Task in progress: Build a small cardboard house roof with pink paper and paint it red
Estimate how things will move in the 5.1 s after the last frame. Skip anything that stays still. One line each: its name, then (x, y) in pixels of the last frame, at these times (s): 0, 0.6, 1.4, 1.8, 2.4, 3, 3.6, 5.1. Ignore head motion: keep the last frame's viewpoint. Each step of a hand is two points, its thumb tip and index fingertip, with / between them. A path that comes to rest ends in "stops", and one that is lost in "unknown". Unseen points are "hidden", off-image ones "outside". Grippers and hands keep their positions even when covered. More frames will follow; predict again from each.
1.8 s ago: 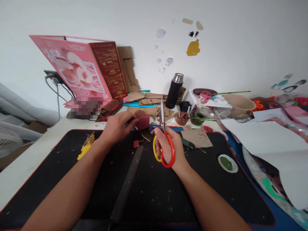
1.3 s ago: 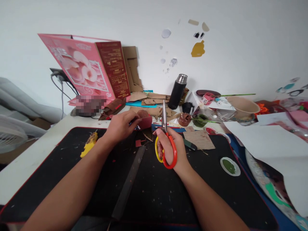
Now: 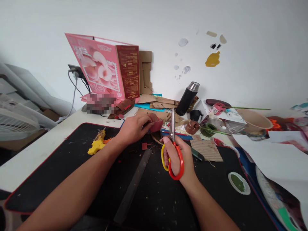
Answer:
pink paper piece: (156, 126) (156, 126) (156, 127) (156, 127) (156, 127) (156, 127) (156, 127) (146, 109)
left hand: (151, 123)/(150, 125) (152, 123)/(150, 126) (151, 124)/(149, 126) (151, 123)/(149, 126) (150, 123)/(149, 125) (151, 123)/(149, 125) (151, 123)/(150, 125) (137, 105)/(133, 111)
right hand: (163, 138)/(161, 143) (166, 133)/(164, 141) (168, 133)/(164, 141) (164, 134)/(163, 141) (164, 135)/(164, 141) (165, 135)/(162, 142) (163, 136)/(161, 143) (167, 150)/(152, 141)

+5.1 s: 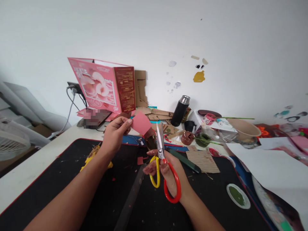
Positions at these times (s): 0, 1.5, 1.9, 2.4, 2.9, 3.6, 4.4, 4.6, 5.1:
red and yellow handled scissors: (162, 160) (161, 162) (161, 161) (161, 161) (162, 160) (161, 160) (163, 161) (157, 163) (152, 169)
pink paper piece: (141, 124) (143, 132) (143, 133) (144, 133) (144, 134) (145, 134) (142, 129) (135, 123) (138, 130)
left hand: (133, 120)/(129, 126) (135, 125)/(130, 129) (137, 127)/(130, 131) (139, 127)/(132, 131) (138, 127)/(132, 132) (138, 127)/(133, 133) (135, 123)/(130, 128) (129, 120)/(123, 124) (133, 124)/(125, 130)
right hand: (161, 165)/(147, 155) (150, 158)/(148, 159) (150, 158)/(149, 159) (151, 157)/(151, 162) (152, 155)/(156, 166) (152, 155)/(157, 167) (159, 154)/(150, 161) (155, 166)/(143, 164) (138, 177)/(141, 172)

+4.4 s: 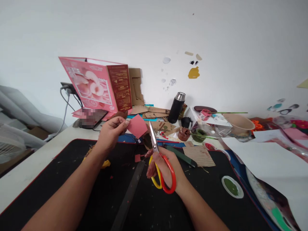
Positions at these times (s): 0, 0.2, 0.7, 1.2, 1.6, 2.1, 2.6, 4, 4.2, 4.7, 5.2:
red and yellow handled scissors: (158, 157) (152, 159) (148, 165) (147, 166) (147, 167) (147, 166) (147, 166) (147, 167) (148, 166) (141, 172) (139, 174)
pink paper piece: (137, 126) (130, 121) (133, 128) (137, 134) (138, 136) (138, 136) (138, 137) (138, 138) (139, 138) (137, 133) (135, 130)
left hand: (130, 121)/(125, 127) (124, 118)/(118, 123) (128, 122)/(121, 128) (133, 128)/(126, 131) (134, 130)/(125, 133) (134, 129)/(126, 133) (135, 129)/(126, 133) (136, 131)/(128, 134) (137, 131)/(128, 135) (132, 126)/(126, 131) (129, 124)/(123, 129)
right hand: (153, 150)/(146, 157) (150, 162)/(139, 161) (134, 173)/(137, 169) (133, 174)/(137, 170) (133, 174)/(137, 171) (133, 174)/(138, 172) (132, 174)/(138, 172) (132, 172)/(141, 175) (133, 170)/(143, 174) (127, 194)/(133, 180) (132, 213)/(128, 178)

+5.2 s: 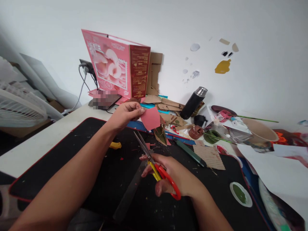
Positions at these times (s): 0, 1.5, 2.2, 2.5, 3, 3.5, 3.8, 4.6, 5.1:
red and yellow handled scissors: (153, 162) (159, 156) stops
pink paper piece: (151, 119) (154, 126) stops
left hand: (146, 111)/(139, 115) (152, 118)/(142, 120) stops
right hand: (146, 197)/(140, 163) (147, 161)/(149, 159) (147, 160)/(149, 158) (146, 160)/(150, 160) (146, 160)/(150, 161) (146, 159)/(152, 161) (147, 159)/(153, 161) (148, 158)/(154, 162) (149, 157)/(156, 165)

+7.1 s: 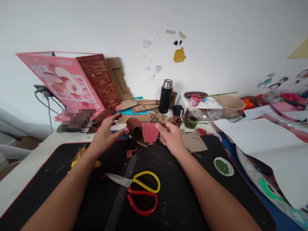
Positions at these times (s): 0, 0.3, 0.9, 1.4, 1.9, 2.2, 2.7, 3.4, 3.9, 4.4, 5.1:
pink paper piece: (150, 132) (155, 129) (166, 120) (167, 121) (160, 125) (158, 126) (157, 128) (155, 129) (155, 130) (155, 130) (152, 132)
small cardboard house model: (136, 131) (138, 129) (148, 114) (143, 116) (137, 124) (141, 129) stops
left hand: (129, 128)/(123, 115) (136, 130)/(130, 117) (145, 133)/(159, 121) (138, 123)/(142, 105) (134, 124)/(127, 104) (139, 129)/(136, 110) (134, 136)/(128, 129) (141, 154)/(143, 156) (168, 205)/(173, 206) (132, 125)/(126, 112) (139, 130)/(136, 115)
right hand: (155, 124)/(156, 129) (161, 120)/(161, 126) (174, 112)/(173, 119) (173, 112)/(173, 119) (167, 116)/(166, 123) (164, 118)/(164, 125) (162, 119)/(163, 125) (160, 120)/(160, 127) (160, 121)/(160, 127) (160, 121)/(160, 127) (157, 123)/(157, 128)

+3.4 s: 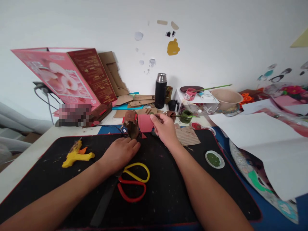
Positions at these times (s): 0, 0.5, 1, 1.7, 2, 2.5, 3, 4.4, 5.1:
pink paper piece: (145, 123) (145, 123) (145, 123) (143, 125) (140, 128) (137, 128) stops
small cardboard house model: (131, 124) (131, 124) (131, 124) (130, 124) (127, 126) (125, 124) (126, 125) (134, 131) (130, 135)
left hand: (133, 147)/(135, 149) (149, 192)/(154, 193) (123, 119)/(118, 106) (131, 124)/(129, 109) (131, 124)/(128, 109) (130, 122)/(125, 107) (130, 124)/(126, 108) (135, 128)/(133, 113) (132, 127)/(131, 113)
right hand: (150, 113)/(151, 120) (150, 114)/(151, 120) (150, 114)/(151, 120) (147, 116)/(149, 122) (143, 119)/(146, 124) (141, 118)/(144, 124) (142, 117)/(145, 122) (142, 119)/(143, 122) (140, 122)/(142, 125)

